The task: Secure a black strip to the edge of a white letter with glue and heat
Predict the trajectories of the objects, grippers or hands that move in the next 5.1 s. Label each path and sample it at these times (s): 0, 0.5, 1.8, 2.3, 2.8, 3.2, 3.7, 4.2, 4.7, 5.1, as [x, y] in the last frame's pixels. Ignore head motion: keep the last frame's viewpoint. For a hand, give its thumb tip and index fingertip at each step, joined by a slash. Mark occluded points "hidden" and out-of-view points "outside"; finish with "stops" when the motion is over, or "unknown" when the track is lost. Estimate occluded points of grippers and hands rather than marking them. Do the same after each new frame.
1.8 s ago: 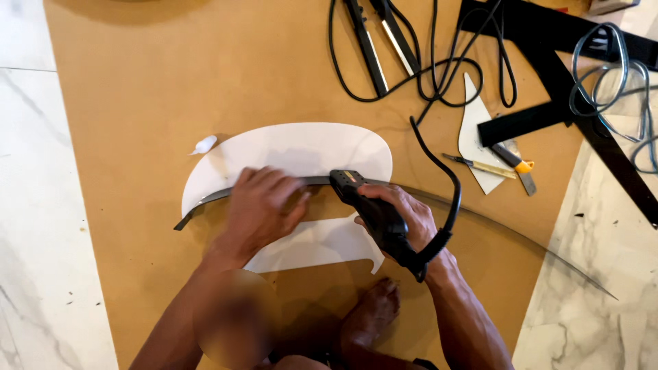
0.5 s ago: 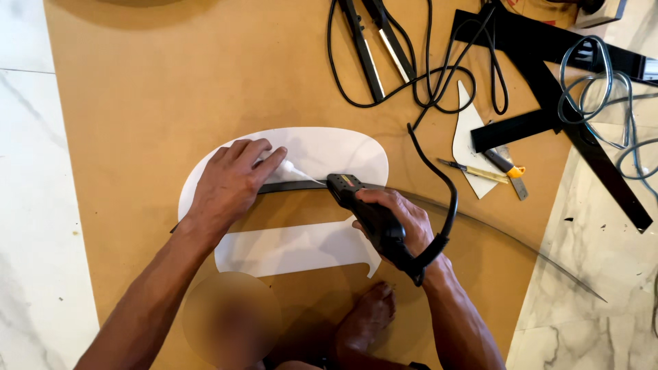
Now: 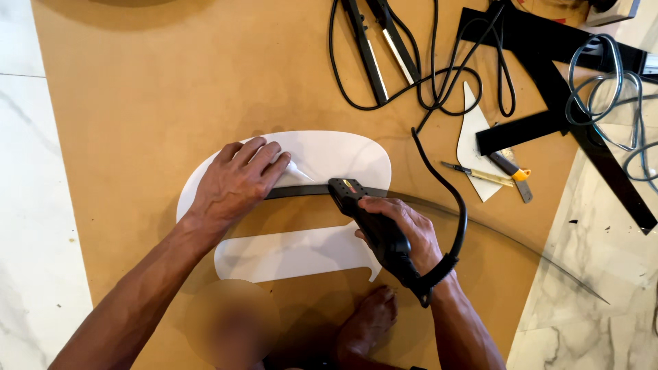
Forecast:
small white glue bottle: [291, 166] [294, 169] [289, 170] [249, 133] [247, 118] stops
left hand: [273, 160]/[282, 159] [283, 161]/[285, 164] [279, 164]/[279, 165] [254, 141]/[250, 129] [250, 135]/[239, 106] [310, 193]/[303, 183] [308, 192]/[306, 188] stops

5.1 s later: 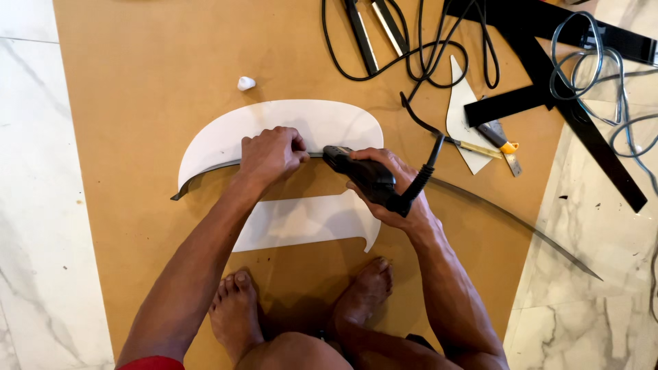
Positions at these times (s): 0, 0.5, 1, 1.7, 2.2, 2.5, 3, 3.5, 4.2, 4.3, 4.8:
black corded hair straightener: [368, 176] [367, 176] [367, 176] [381, 178] [382, 176] [377, 175] [375, 177] stops
left hand: [302, 154]/[304, 153] [317, 158]/[315, 153] [314, 157]/[315, 152] [314, 158]/[313, 152] [315, 157]/[313, 151] [313, 156]/[312, 151] [313, 157]/[312, 151] [325, 156]/[324, 152] [321, 155]/[322, 147] stops
right hand: [350, 183]/[356, 155] [351, 183]/[357, 152] [350, 184]/[355, 154] [364, 186]/[370, 155] [360, 182]/[370, 155] [354, 181]/[361, 155] [352, 179]/[364, 158] [356, 179]/[368, 158] stops

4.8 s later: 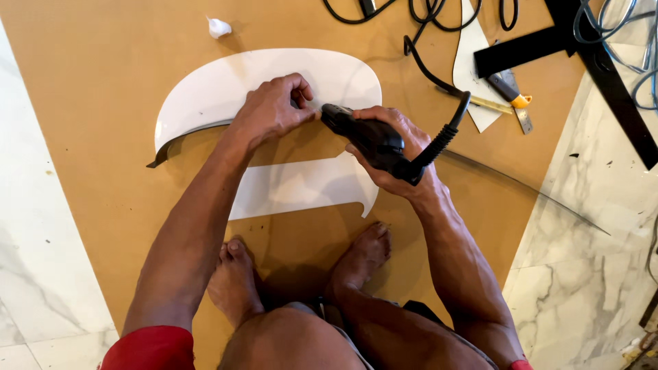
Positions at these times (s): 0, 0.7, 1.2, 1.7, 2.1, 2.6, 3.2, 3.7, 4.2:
black corded hair straightener: [371, 139] [380, 141] stops
left hand: [314, 115]/[312, 103] [314, 115]/[311, 101] [312, 115]/[310, 101] [313, 116]/[311, 103] [316, 113]/[321, 104] [318, 118]/[327, 115] [319, 115]/[330, 115] [309, 125]/[317, 117] [314, 189]/[322, 161]

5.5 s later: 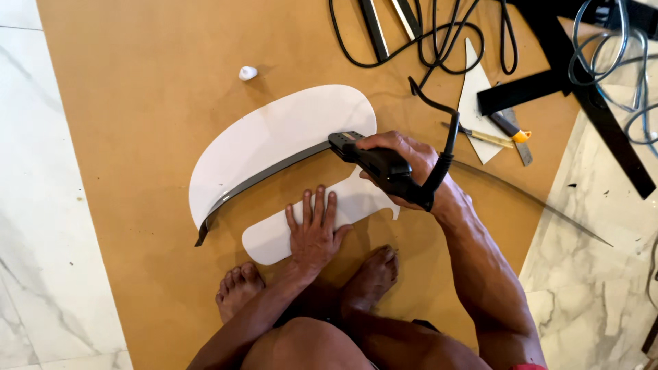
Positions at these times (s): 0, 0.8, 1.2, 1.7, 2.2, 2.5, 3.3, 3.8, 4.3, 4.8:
black corded hair straightener: [381, 166] [384, 168] [384, 167] [383, 165] [380, 169] [380, 168] [381, 167] [387, 169] [392, 174] [409, 168]
left hand: [352, 225]/[335, 194] [351, 223]/[334, 192] [323, 163]/[322, 139] [318, 157]/[321, 147] [320, 150]/[322, 151] [320, 149]/[324, 148] [323, 148]/[311, 135] stops
right hand: [362, 170]/[364, 144] [366, 181]/[368, 151] [366, 178]/[367, 146] [365, 180]/[364, 151] [361, 180]/[359, 147] [362, 178]/[362, 145] [366, 178]/[364, 150] [366, 185]/[365, 151] [368, 180]/[377, 152] [378, 174]/[388, 144]

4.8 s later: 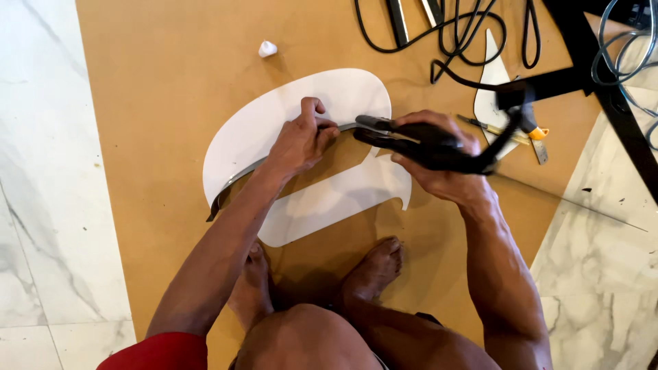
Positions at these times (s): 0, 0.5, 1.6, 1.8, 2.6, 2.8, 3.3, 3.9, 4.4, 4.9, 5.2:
black corded hair straightener: [426, 144] [360, 4] [377, 19] stops
long thin black strip: [345, 126] [352, 128] [357, 126] [358, 128] [350, 136] stops
left hand: [335, 132]/[322, 117] [335, 132]/[319, 116] [337, 132]/[322, 117] [323, 163]/[332, 143] [308, 223]/[319, 190] [306, 223]/[317, 191] [327, 134]/[331, 131] [328, 131]/[325, 139] [322, 135]/[327, 138] stops
right hand: [393, 152]/[405, 120] outside [384, 125]/[388, 130] [382, 126]/[389, 131] [378, 146]/[379, 147] [377, 152]/[376, 150] [379, 152]/[377, 148] [379, 152]/[376, 147] [380, 153]/[376, 150] stops

